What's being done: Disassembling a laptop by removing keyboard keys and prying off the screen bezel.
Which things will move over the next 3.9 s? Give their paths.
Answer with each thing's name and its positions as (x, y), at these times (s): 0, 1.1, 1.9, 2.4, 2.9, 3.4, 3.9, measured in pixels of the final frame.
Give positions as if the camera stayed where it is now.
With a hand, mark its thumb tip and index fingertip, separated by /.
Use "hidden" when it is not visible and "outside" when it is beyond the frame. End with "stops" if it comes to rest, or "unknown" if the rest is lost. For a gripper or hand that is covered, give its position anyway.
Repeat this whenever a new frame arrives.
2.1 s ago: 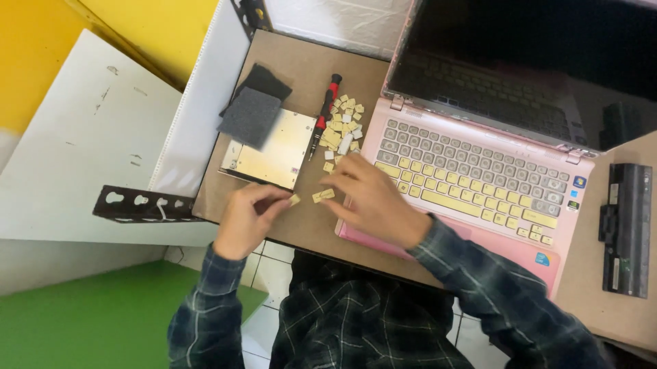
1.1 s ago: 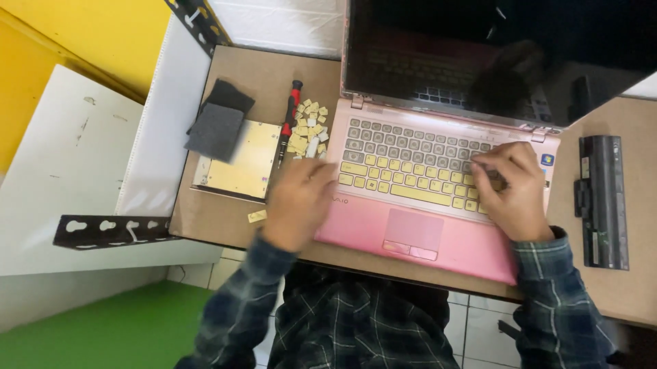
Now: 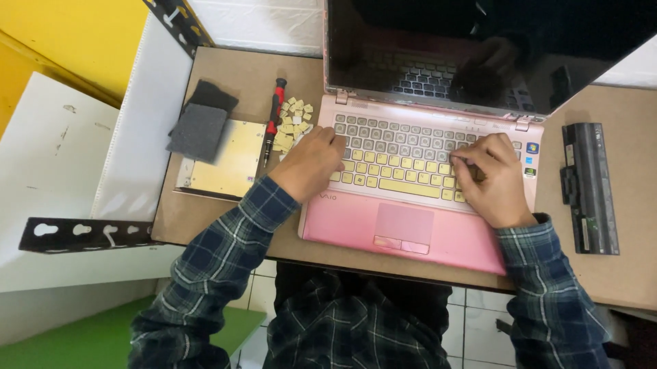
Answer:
left hand: (346, 169)/(336, 152) (356, 165)/(343, 154) (417, 231)/(409, 161) (394, 214)/(398, 167) (320, 130)/(340, 102) (338, 132)/(336, 96) (338, 117)/(321, 81)
right hand: (457, 155)/(454, 154) (456, 157)/(455, 154) (429, 196)/(434, 163) (416, 208)/(429, 175) (414, 207)/(427, 174) (415, 205)/(426, 173) (530, 149)/(555, 124)

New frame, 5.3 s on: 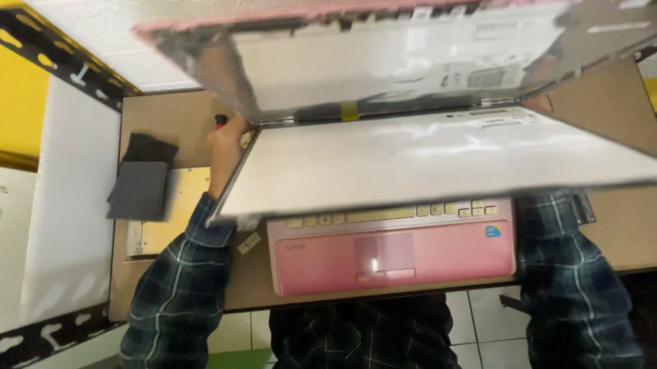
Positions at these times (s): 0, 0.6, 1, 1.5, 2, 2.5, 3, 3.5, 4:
pink VAIO laptop: (390, 195) (401, 180) (391, 179) (386, 181) (390, 188) (389, 188) (382, 188) (388, 178) (409, 183)
left hand: (274, 133)/(266, 126) (286, 114)/(288, 128) (278, 123)/(283, 112) (275, 124)/(281, 112) (273, 129)/(277, 114) (271, 130)/(278, 115) (270, 130)/(277, 115) (271, 127)/(277, 103) (268, 163)/(269, 104)
right hand: (499, 114)/(500, 103) (535, 84)/(529, 94) (527, 89)/(527, 110) (512, 80)/(506, 102) (529, 78)/(520, 110) (527, 78)/(521, 112) (508, 82)/(496, 96) (531, 84)/(526, 117) (548, 130)/(555, 121)

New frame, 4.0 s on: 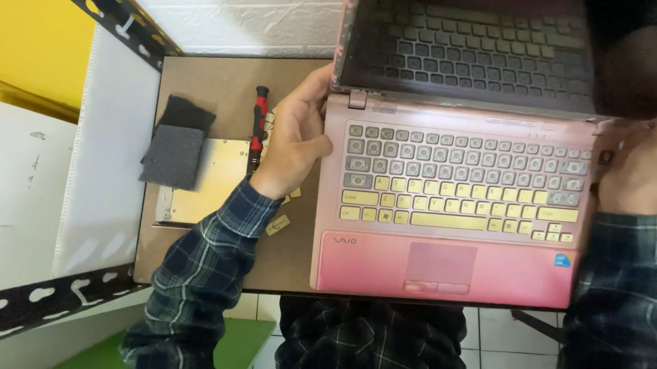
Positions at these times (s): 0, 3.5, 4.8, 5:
pink VAIO laptop: (464, 180) (503, 183) (486, 169) (477, 169)
left hand: (331, 144)/(353, 64) (363, 252)/(365, 69) (369, 189)/(345, 55) (367, 152)/(338, 55)
right hand: (631, 140)/(642, 131) outside/(616, 62) outside/(623, 109) outside/(626, 114)

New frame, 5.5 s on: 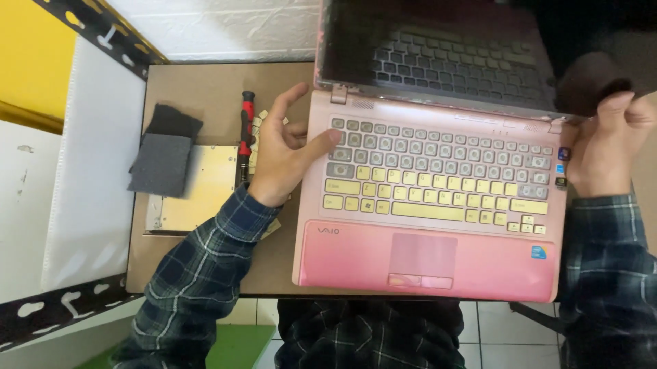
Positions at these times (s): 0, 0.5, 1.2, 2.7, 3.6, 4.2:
left hand: (339, 138)/(312, 87) (333, 144)/(332, 109) (335, 164)/(327, 117) (350, 202)/(355, 184) (348, 198)/(345, 184) (319, 220)/(318, 196)
right hand: (619, 93)/(604, 97) (614, 103)/(608, 118) (601, 98)/(599, 92) (586, 87)/(564, 99) (587, 87)/(564, 92) (586, 80)/(574, 90)

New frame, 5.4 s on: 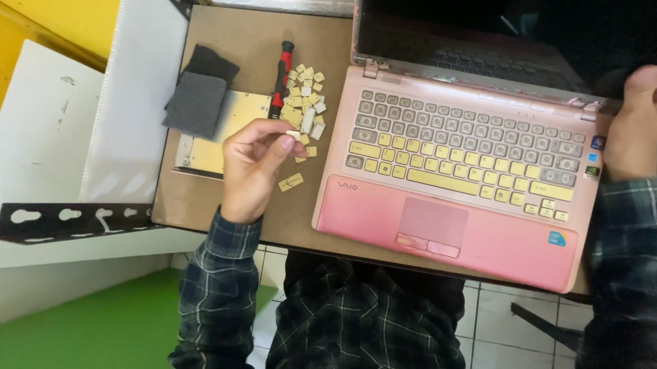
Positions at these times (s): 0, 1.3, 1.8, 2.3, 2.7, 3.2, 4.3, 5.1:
pink VAIO laptop: (460, 149) hidden (464, 136) (451, 155) (459, 161) (463, 159) (465, 161) (458, 159)
yellow Ctrl keycap: (294, 135) (304, 207) hidden hidden hidden hidden hidden (294, 157)
left hand: (294, 138)/(294, 131) (299, 214)/(302, 214) (328, 227)/(338, 225) (354, 186)/(364, 179) (367, 171)/(381, 167) (370, 195)/(377, 174) (368, 172)/(366, 167) (296, 161)/(296, 159)

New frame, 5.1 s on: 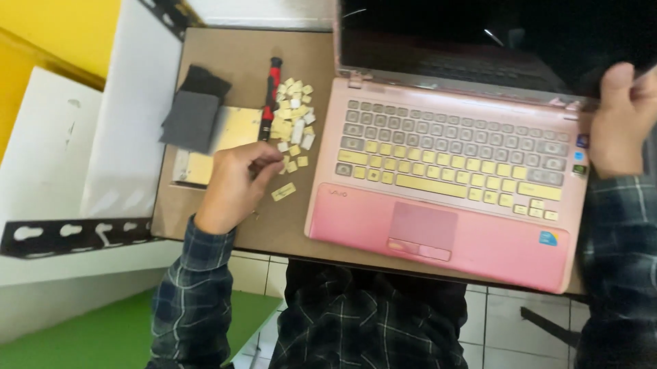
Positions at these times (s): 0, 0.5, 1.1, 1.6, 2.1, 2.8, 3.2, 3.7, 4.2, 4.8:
yellow Caps Lock keycap: (283, 192) (283, 177) (283, 162) (283, 162) (283, 162) (283, 162) hidden hidden hidden hidden
left hand: (281, 162)/(281, 160) (281, 183)/(277, 177) (337, 157)/(352, 140) (347, 148)/(354, 149) (348, 158)/(356, 151) (351, 156)/(350, 168) (352, 155)/(350, 164) (353, 153)/(352, 154) (358, 141)/(361, 145) (357, 143)/(359, 138)

